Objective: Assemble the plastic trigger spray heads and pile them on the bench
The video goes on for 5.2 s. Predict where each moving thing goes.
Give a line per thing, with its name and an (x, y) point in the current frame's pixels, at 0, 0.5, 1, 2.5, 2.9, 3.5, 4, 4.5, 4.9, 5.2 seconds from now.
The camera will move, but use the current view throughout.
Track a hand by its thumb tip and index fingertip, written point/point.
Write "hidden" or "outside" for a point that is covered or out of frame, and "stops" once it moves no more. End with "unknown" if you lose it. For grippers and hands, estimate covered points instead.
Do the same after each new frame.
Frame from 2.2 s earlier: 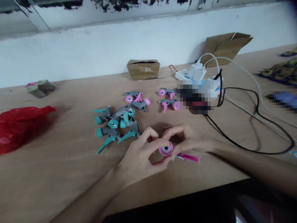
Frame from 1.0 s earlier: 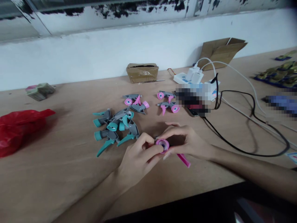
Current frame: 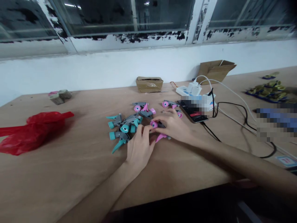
pink and grey spray head: (173, 113) (172, 113) (176, 134) (172, 146) (173, 144) (173, 139) (171, 141) stops
left hand: (152, 137)/(151, 130) (148, 142)/(155, 136) (162, 144)/(165, 143) (164, 153)/(169, 146) (163, 145)/(163, 141) (159, 139)/(161, 141) (164, 142)/(163, 143) (166, 142)/(167, 142) (165, 142)/(167, 143) (166, 145)/(168, 143)
right hand: (151, 130)/(151, 124) (184, 110)/(174, 112) (174, 142)/(172, 133) (169, 152)/(166, 144) (169, 147)/(170, 140) (169, 144)/(168, 136) (169, 147)/(166, 137) (170, 151)/(167, 140) stops

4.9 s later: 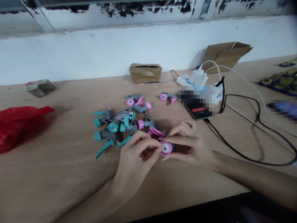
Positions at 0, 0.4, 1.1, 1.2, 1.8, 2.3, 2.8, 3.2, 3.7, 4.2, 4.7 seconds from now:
pink and grey spray head: (168, 147) (169, 147) (170, 146) (170, 145) (159, 117) stops
pink and grey spray head: (168, 97) (168, 97) (168, 97) (168, 97) (168, 97) (165, 97) (182, 136) (176, 160) (173, 157) (173, 155) (175, 152)
left hand: (159, 147)/(162, 149) (160, 150)/(163, 149) (162, 149)/(166, 149) (163, 150)/(168, 149) (153, 147)/(155, 141) (153, 149)/(156, 143) (154, 147)/(159, 140) (163, 160)/(168, 149) (160, 161)/(163, 150) (164, 158)/(165, 146) (159, 159)/(169, 145)
right hand: (165, 157)/(162, 144) (166, 157)/(163, 143) (165, 155)/(163, 143) (165, 153)/(163, 141) (152, 122)/(151, 114) (162, 100)/(159, 97) (180, 144)/(169, 130) (174, 175)/(163, 166) (167, 174)/(157, 160) (166, 166)/(158, 154) (167, 164)/(161, 153)

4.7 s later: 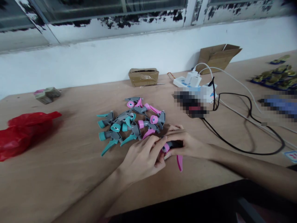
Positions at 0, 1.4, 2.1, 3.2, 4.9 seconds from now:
teal and grey spray head: (135, 132) (135, 132) (135, 132) (135, 132) (139, 128)
teal and grey spray head: (111, 137) (111, 137) (111, 137) (111, 137) (127, 125)
teal and grey spray head: (120, 123) (120, 123) (120, 123) (120, 123) (134, 115)
teal and grey spray head: (129, 120) (129, 120) (129, 120) (129, 120) (142, 112)
left hand: (159, 153)/(167, 140) (158, 141)/(160, 143) (160, 143)/(163, 141) (162, 145)/(166, 144) (129, 110)/(122, 103)
right hand: (166, 158)/(160, 148) (167, 152)/(160, 137) (167, 154)/(161, 138) (166, 154)/(161, 138) unknown

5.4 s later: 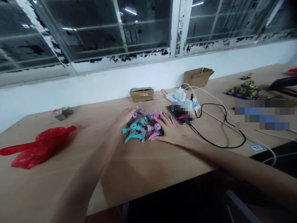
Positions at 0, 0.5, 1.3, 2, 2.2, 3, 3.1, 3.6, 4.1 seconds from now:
pink and grey spray head: (154, 131) (152, 127) (151, 121) stops
pink and grey spray head: (158, 125) (156, 122) (154, 117) stops
pink and grey spray head: (165, 116) (164, 113) (162, 109) stops
teal and grey spray head: (142, 134) (142, 133) (143, 131) (144, 136) (150, 137) (160, 137) (160, 137) (160, 137) (156, 138)

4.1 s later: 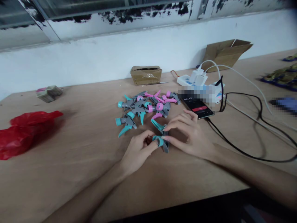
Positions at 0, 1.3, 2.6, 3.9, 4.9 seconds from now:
left hand: (158, 142)/(158, 144) (162, 144)/(161, 146) (151, 139)/(152, 142) (156, 143)/(160, 140) (157, 142)/(160, 140)
right hand: (164, 136)/(164, 127) (160, 149)/(156, 140) (161, 142)/(161, 135) (162, 148)/(158, 134) (161, 147)/(157, 135)

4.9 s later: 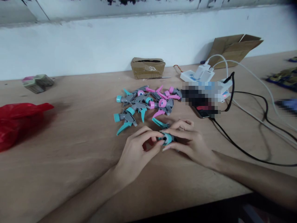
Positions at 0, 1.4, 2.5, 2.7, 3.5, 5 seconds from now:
teal and grey spray head: (168, 136) (166, 138) (149, 106) (149, 105) hidden hidden
teal and grey spray head: (126, 119) (126, 119) (125, 119) (126, 121) (169, 139) (171, 149)
left hand: (160, 141)/(163, 139) (158, 142)/(160, 145) (123, 118)/(122, 116) (120, 124)/(118, 120) (159, 135)/(159, 134) (161, 145)/(159, 143)
right hand: (165, 147)/(160, 134) (162, 149)/(158, 137) (149, 113)/(143, 99) (156, 119)/(151, 104) (159, 145)/(159, 133) (161, 158)/(155, 142)

